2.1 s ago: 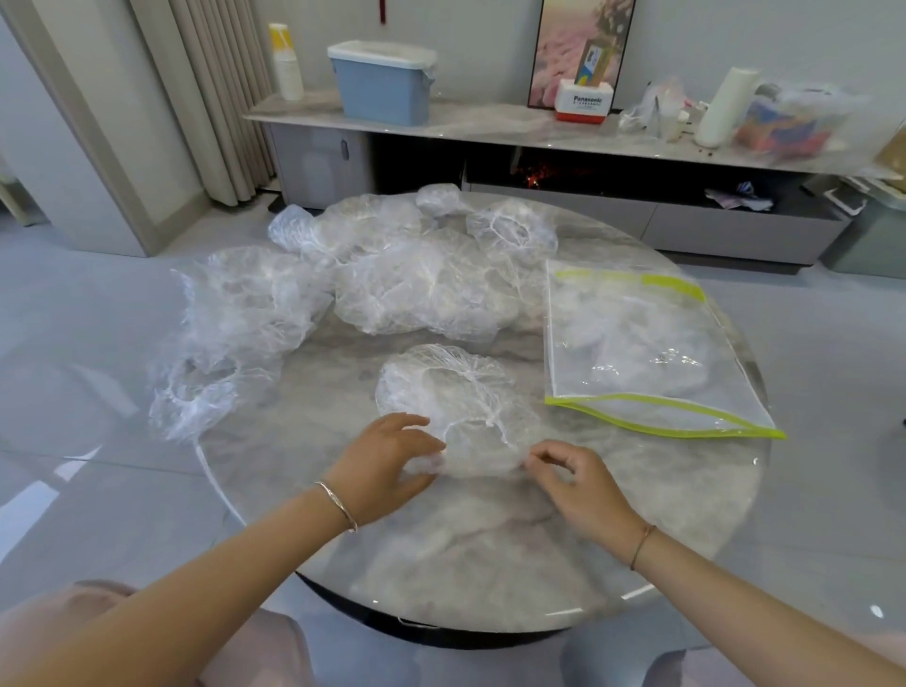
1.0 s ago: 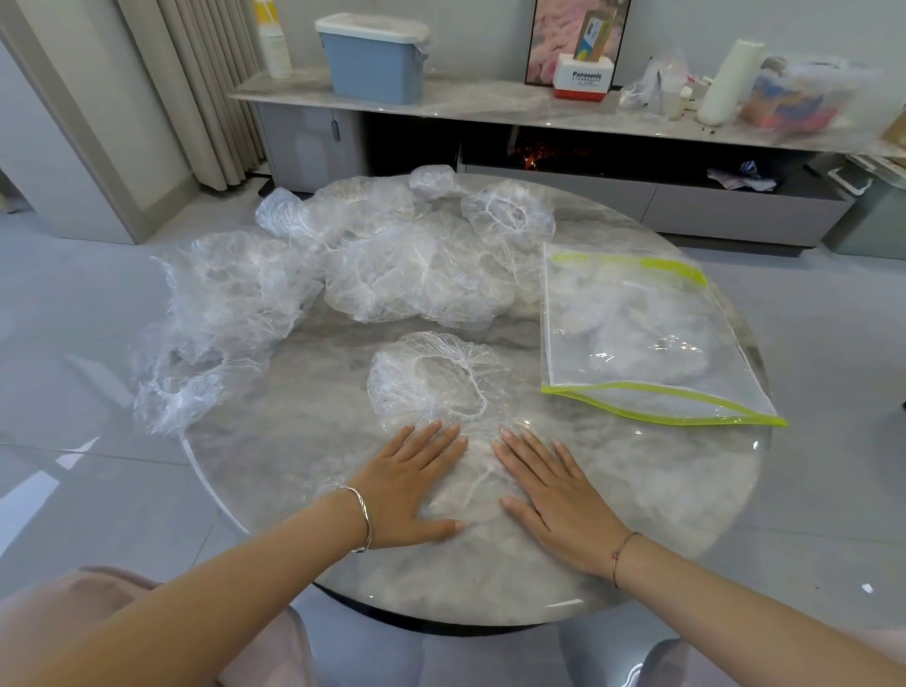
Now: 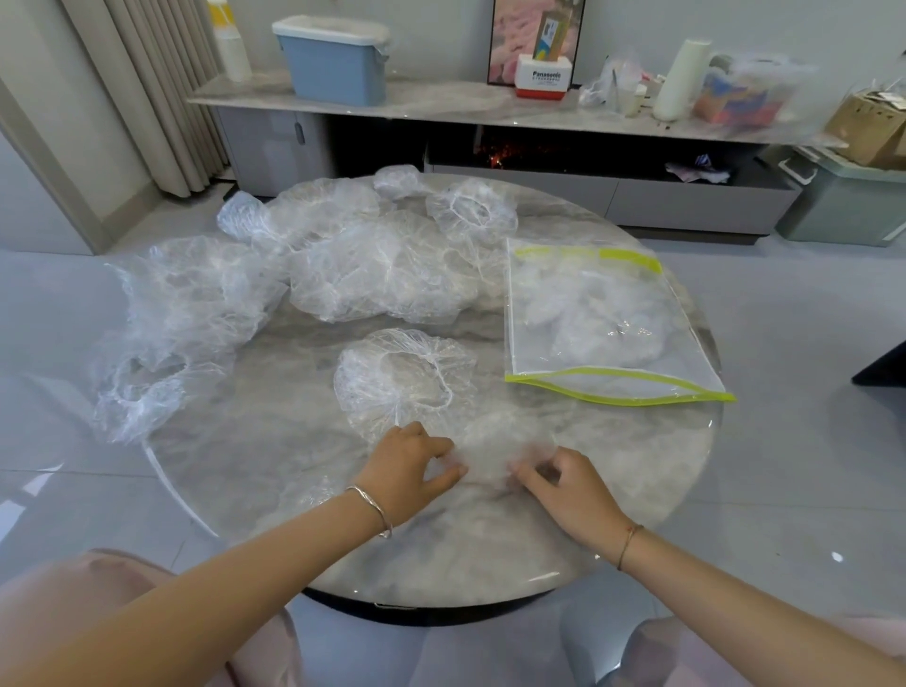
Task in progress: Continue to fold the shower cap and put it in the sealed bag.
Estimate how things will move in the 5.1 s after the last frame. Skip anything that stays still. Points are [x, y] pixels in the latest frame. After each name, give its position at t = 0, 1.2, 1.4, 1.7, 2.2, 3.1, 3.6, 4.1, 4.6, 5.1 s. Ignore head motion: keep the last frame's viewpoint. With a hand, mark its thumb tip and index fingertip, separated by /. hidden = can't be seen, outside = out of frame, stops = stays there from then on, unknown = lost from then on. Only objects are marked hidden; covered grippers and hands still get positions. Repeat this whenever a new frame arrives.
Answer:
clear zip bag with green trim: [602, 324] [602, 324] [602, 324] [602, 324] [602, 324] [602, 324] [602, 324] [612, 316] [621, 311] [614, 309]
clear plastic shower cap: [491, 448] [469, 473] [469, 473] [471, 462] [493, 464] [492, 453] [570, 396] [598, 375] [602, 353] [593, 333]
left hand: [470, 463]/[447, 465] [464, 518]/[468, 436] [460, 514]/[467, 437] [424, 514]/[431, 482] [478, 481]/[468, 476] [473, 456]/[472, 453] [524, 371]/[528, 365] [568, 341]/[580, 327] [576, 341]/[592, 333] [567, 339]/[576, 329]
right hand: [508, 462]/[508, 472] [481, 496]/[482, 434] [482, 492]/[488, 442] [480, 512]/[474, 460] [514, 472]/[517, 481] [506, 459]/[494, 446] [594, 385]/[600, 384] [623, 383]/[605, 382] [569, 369]/[551, 356] [560, 372]/[554, 345]

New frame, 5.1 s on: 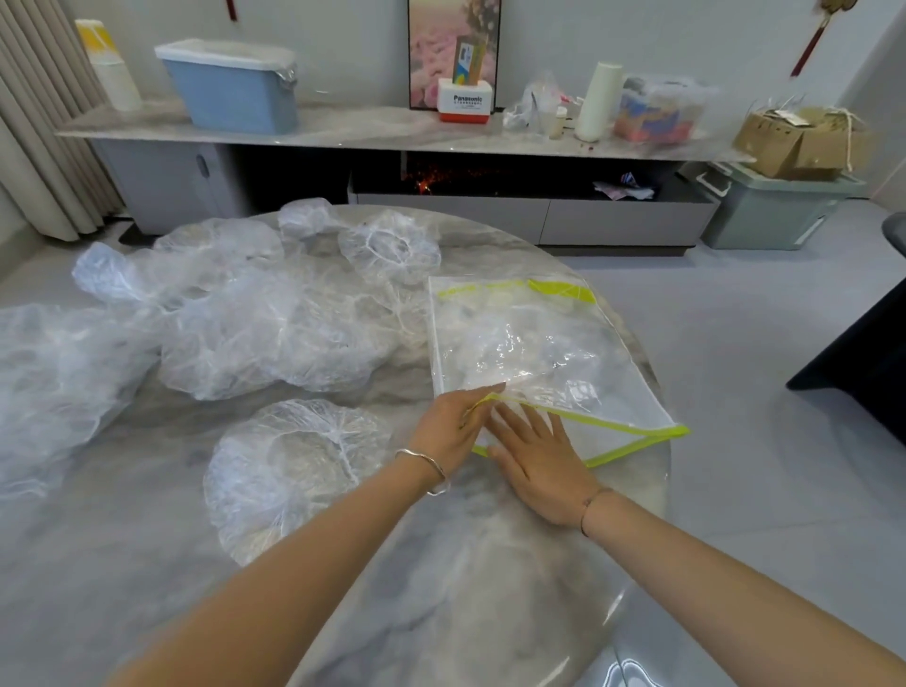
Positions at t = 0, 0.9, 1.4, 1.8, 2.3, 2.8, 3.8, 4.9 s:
clear zip bag with green trim: [541, 365] [532, 386] stops
clear plastic shower cap: [297, 470] [318, 528] [330, 475] [316, 525] [359, 549] [353, 570] [367, 574] [358, 564]
clear plastic shower cap: hidden hidden [265, 532] [182, 508] [200, 511] stops
left hand: [494, 400]/[505, 385] [289, 664]/[274, 502] [269, 601]/[285, 573] [191, 542]/[209, 504] [287, 575]/[269, 582] [289, 585]/[311, 540] outside/[342, 604] [327, 619]/[351, 536]
right hand: [488, 443]/[483, 403] [358, 653]/[340, 566] [372, 446]/[355, 461] [346, 593]/[347, 591] [415, 533]/[416, 551] [383, 555]/[376, 522] [378, 643]/[368, 618] [354, 629]/[348, 556]

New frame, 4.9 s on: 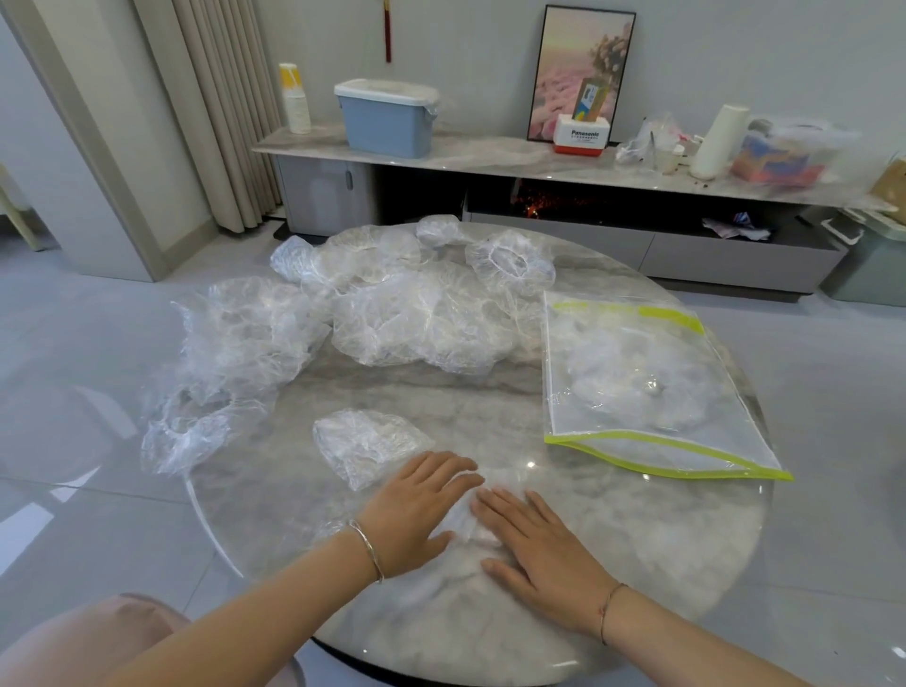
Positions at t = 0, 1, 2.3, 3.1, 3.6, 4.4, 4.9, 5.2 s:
clear plastic shower cap: [481, 510] [485, 512] [674, 449] [679, 413] hidden hidden hidden hidden
clear plastic shower cap: [368, 445] [368, 445] [368, 445] [368, 445] [368, 445] [474, 471] [476, 509] [481, 523]
left hand: [459, 543]/[483, 483] [459, 500]/[456, 477] [599, 438]/[610, 393] [630, 419]/[642, 395] [559, 444]/[537, 392] [442, 410]/[473, 408] [446, 470]/[465, 458] [414, 488]/[467, 480]
right hand: [481, 554]/[472, 503] [510, 506]/[518, 498] [683, 437]/[693, 434] [661, 433]/[652, 405] [591, 465]/[593, 427] [472, 460]/[491, 416] [511, 472]/[506, 467] [536, 501]/[503, 477]

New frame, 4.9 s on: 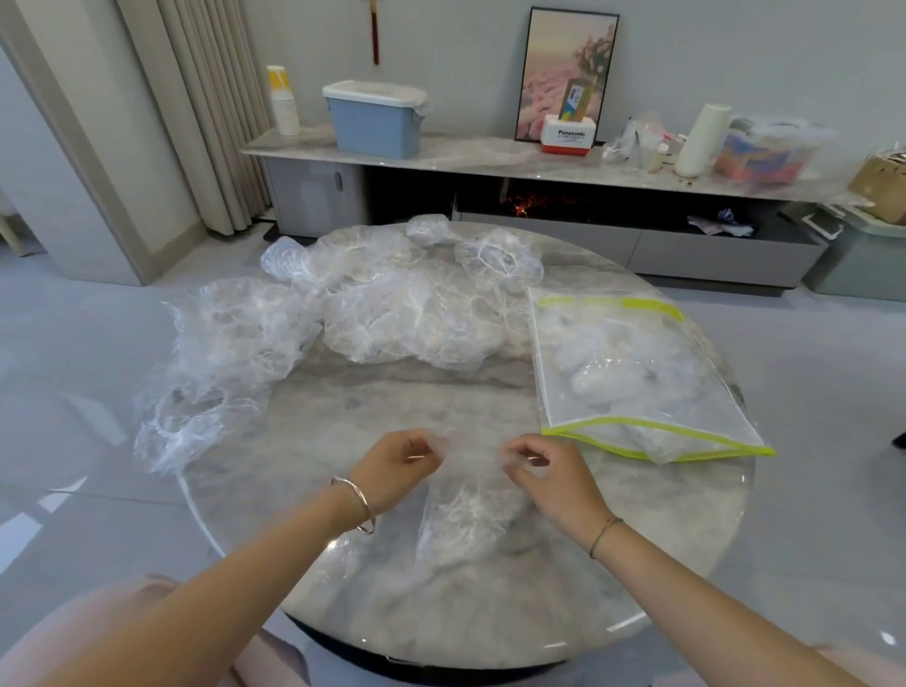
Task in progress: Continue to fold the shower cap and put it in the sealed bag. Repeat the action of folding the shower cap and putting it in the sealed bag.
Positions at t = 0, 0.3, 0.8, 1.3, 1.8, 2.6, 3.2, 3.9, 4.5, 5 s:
clear plastic shower cap: [469, 499] [474, 513] [462, 528] [466, 502] [479, 497] [695, 413] [635, 426] hidden hidden hidden
clear plastic shower cap: hidden hidden hidden hidden hidden hidden hidden hidden [435, 349] [442, 408]
left hand: [439, 461]/[457, 449] [407, 480]/[459, 471] [459, 579]/[462, 499] [460, 490]/[440, 501] [473, 489]/[472, 465] [595, 440]/[601, 387] [604, 393]/[613, 395] [595, 413]/[589, 390] [445, 392]/[455, 370] [441, 446]/[428, 407]
right hand: [503, 462]/[497, 456] [527, 489]/[494, 467] [479, 569]/[466, 509] [480, 497]/[487, 509] [496, 496]/[495, 489] [688, 399]/[703, 416] [626, 440]/[621, 443] [602, 456]/[593, 419] [569, 426]/[564, 439] [505, 439]/[498, 432]

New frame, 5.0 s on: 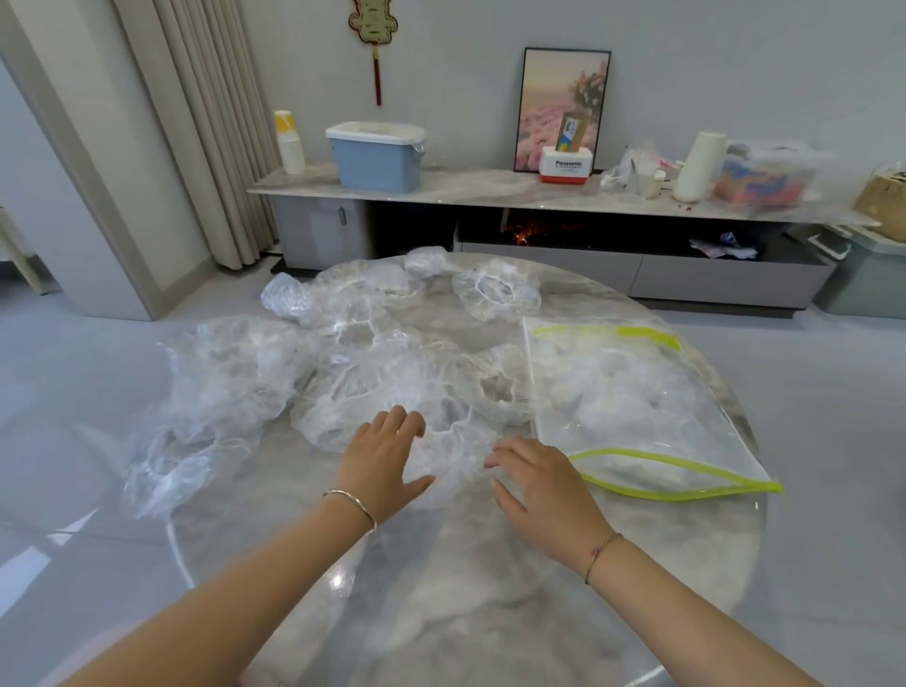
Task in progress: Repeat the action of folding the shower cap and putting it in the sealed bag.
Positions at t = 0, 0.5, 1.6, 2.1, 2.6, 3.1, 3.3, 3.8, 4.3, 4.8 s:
clear plastic shower cap: [432, 446] [423, 445] [477, 563] [472, 585] [486, 568] [513, 587] [522, 558] [515, 540] [516, 554] [516, 563]
left hand: [430, 486]/[417, 446] [465, 505]/[462, 506] [428, 570]/[416, 560] [453, 635]/[465, 549] [423, 593]/[444, 569] [469, 574]/[513, 553] [462, 585]/[501, 540] [488, 556]/[468, 544] [506, 602]/[510, 553] [496, 554]/[492, 559]
right hand: [495, 481]/[488, 472] [485, 494]/[486, 419] [540, 563]/[549, 543] [501, 615]/[492, 557] [528, 587]/[515, 534] [529, 614]/[515, 606] [542, 578]/[543, 580] [547, 551]/[548, 495] [524, 600]/[521, 524] [541, 565]/[534, 553]

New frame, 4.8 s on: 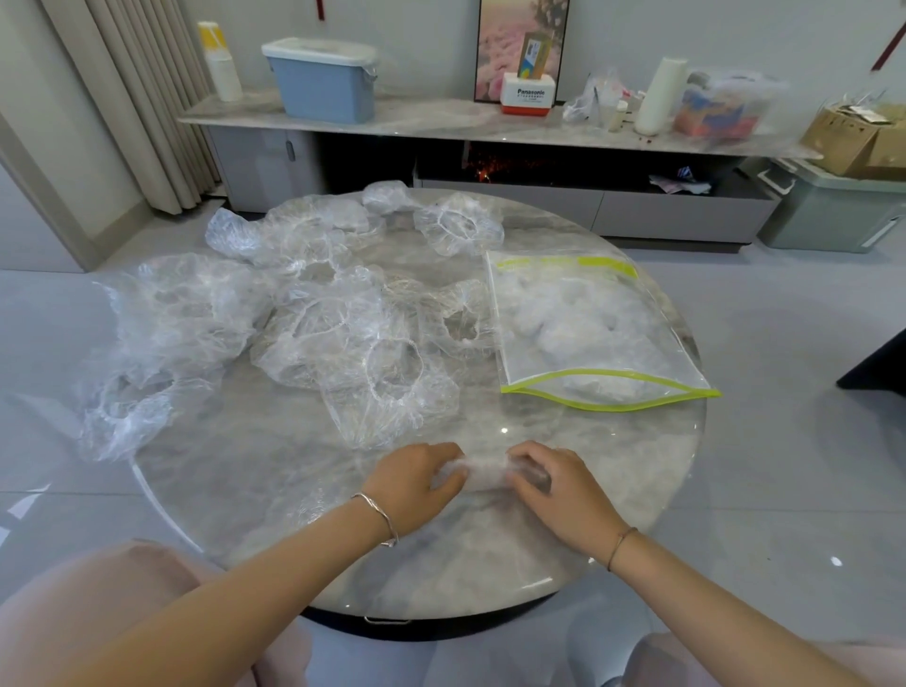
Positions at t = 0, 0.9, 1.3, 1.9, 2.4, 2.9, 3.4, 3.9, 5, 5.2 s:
clear plastic shower cap: [486, 472] [511, 430] [555, 438] [586, 378] [574, 365] hidden hidden hidden hidden hidden
clear plastic shower cap: [391, 392] [391, 392] [391, 392] [391, 392] [391, 392] [391, 392] [397, 413] [394, 435] [425, 473] [422, 478]
left hand: [467, 464]/[464, 470] [500, 434]/[499, 432] [505, 409]/[510, 407] [544, 360]/[542, 364] [549, 348]/[546, 354] [522, 385]/[517, 359] [437, 492]/[446, 441] [401, 526]/[426, 461] [414, 486]/[417, 423] [403, 504]/[405, 445]
right hand: [508, 471]/[502, 462] [549, 400]/[537, 412] [558, 413]/[557, 411] [591, 402]/[581, 381] [552, 381]/[539, 369] [551, 387]/[535, 365] [510, 478]/[504, 427] [455, 516]/[443, 476] [457, 477]/[453, 432] [445, 507]/[439, 474]

